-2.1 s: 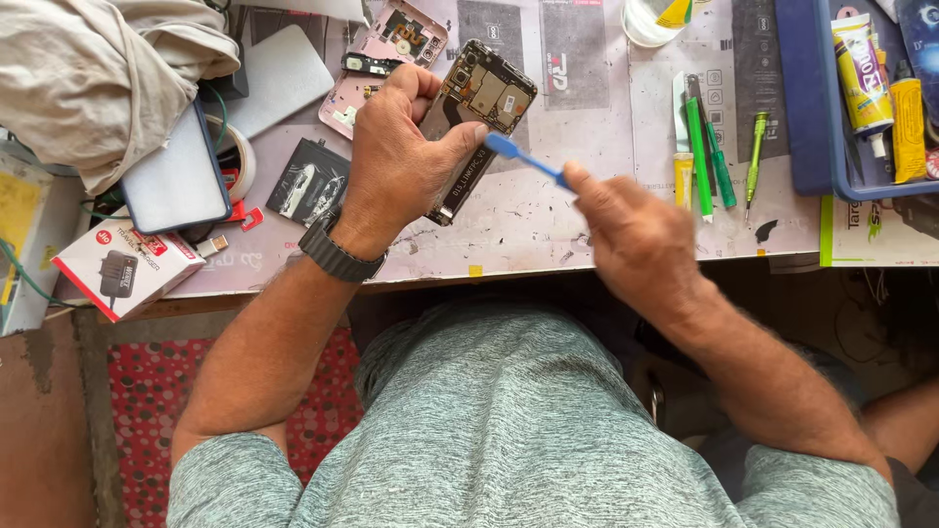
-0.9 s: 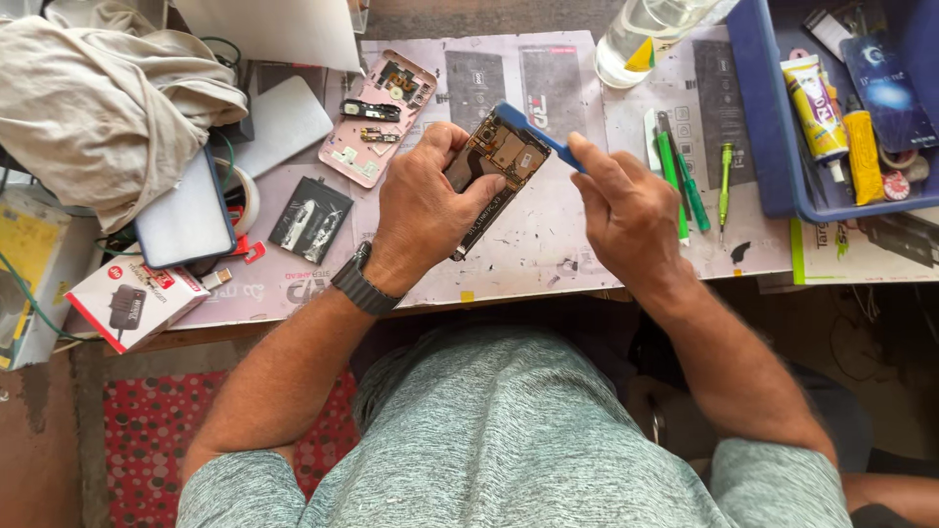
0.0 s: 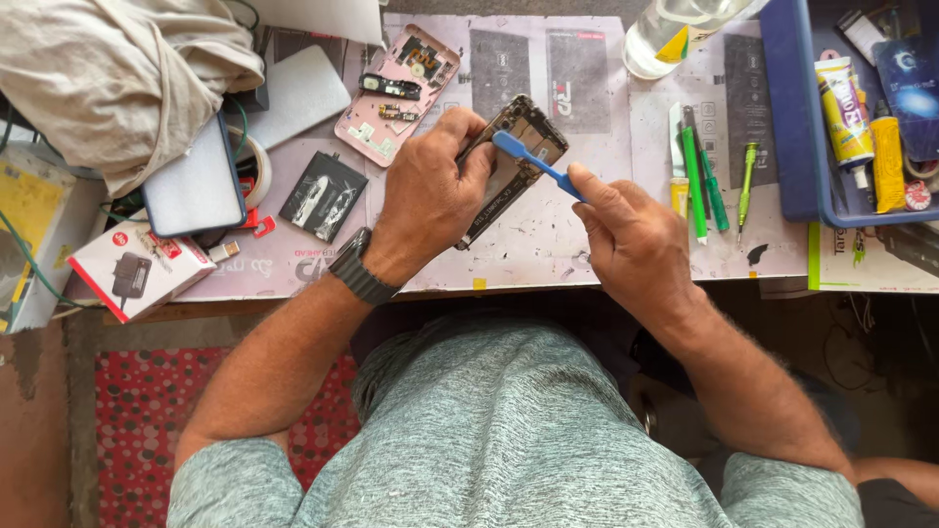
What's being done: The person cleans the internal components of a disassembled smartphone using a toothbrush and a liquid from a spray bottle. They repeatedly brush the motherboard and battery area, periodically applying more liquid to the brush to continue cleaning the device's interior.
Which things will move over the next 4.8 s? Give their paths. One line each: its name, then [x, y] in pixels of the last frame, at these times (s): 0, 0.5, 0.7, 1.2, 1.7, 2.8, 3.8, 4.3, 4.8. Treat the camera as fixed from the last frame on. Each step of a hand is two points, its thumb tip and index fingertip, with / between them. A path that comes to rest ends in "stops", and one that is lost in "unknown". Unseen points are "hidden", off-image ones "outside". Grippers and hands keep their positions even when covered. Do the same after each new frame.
blue toothbrush: [560, 179] [560, 182] [555, 181] [552, 167] [593, 151] [563, 187] [596, 195] [600, 184] [601, 192]
left hand: [491, 141]/[488, 138] [490, 137]/[483, 133] [490, 140]/[486, 131] [490, 145]/[488, 136] [492, 144]/[488, 140] [489, 159]/[491, 148] [489, 160]/[494, 142] [496, 155]/[490, 140] [523, 172]/[495, 156]
right hand: [573, 208]/[572, 164] [574, 214]/[573, 170] [567, 214]/[567, 173] [569, 194]/[561, 152] [610, 172]/[606, 136] [580, 215]/[573, 177] [610, 218]/[604, 184] [612, 211]/[612, 175] [614, 217]/[615, 182]

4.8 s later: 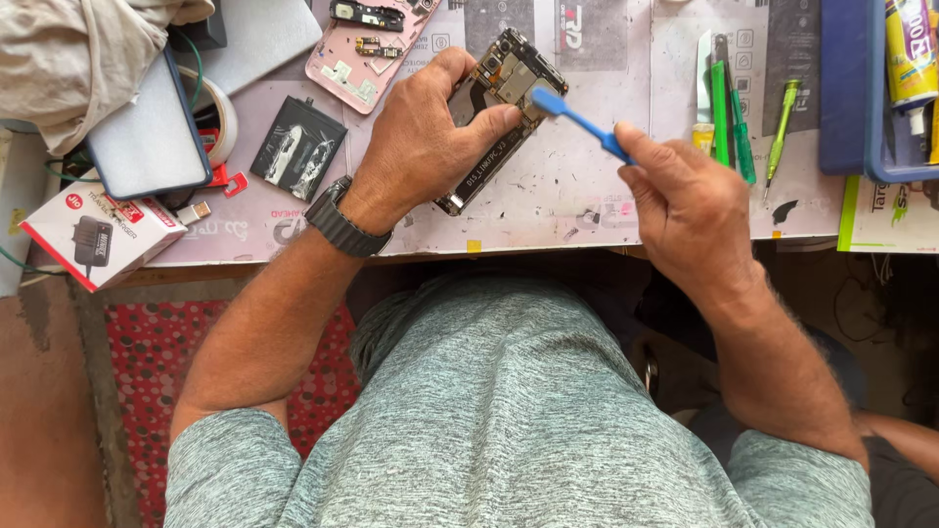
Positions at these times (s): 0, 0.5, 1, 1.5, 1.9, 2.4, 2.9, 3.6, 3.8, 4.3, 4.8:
disassembled smartphone with exposed motherboard: [491, 120] [489, 125] [493, 120] [492, 116] [491, 112] [490, 114] [495, 122] [492, 136] stops
blue toothbrush: [606, 139] [612, 143] [577, 167] [581, 165] [589, 158] [606, 110] [606, 120] [605, 117] [597, 128] [606, 116] [610, 105]
left hand: [517, 117]/[486, 99] [515, 120]/[485, 101] [513, 121]/[482, 90] [511, 115]/[477, 90] [513, 112]/[480, 85] [525, 122]/[485, 94] [517, 124]/[492, 91] [515, 146]/[497, 106] stops
right hand: [619, 169]/[621, 128] [623, 173]/[626, 130] [589, 203]/[580, 160] [596, 202]/[586, 158] [616, 180]/[592, 150] [637, 108]/[614, 110] [627, 114]/[605, 121] [625, 108]/[607, 120] [624, 108]/[595, 128] [633, 97]/[611, 116] [646, 81]/[618, 106]

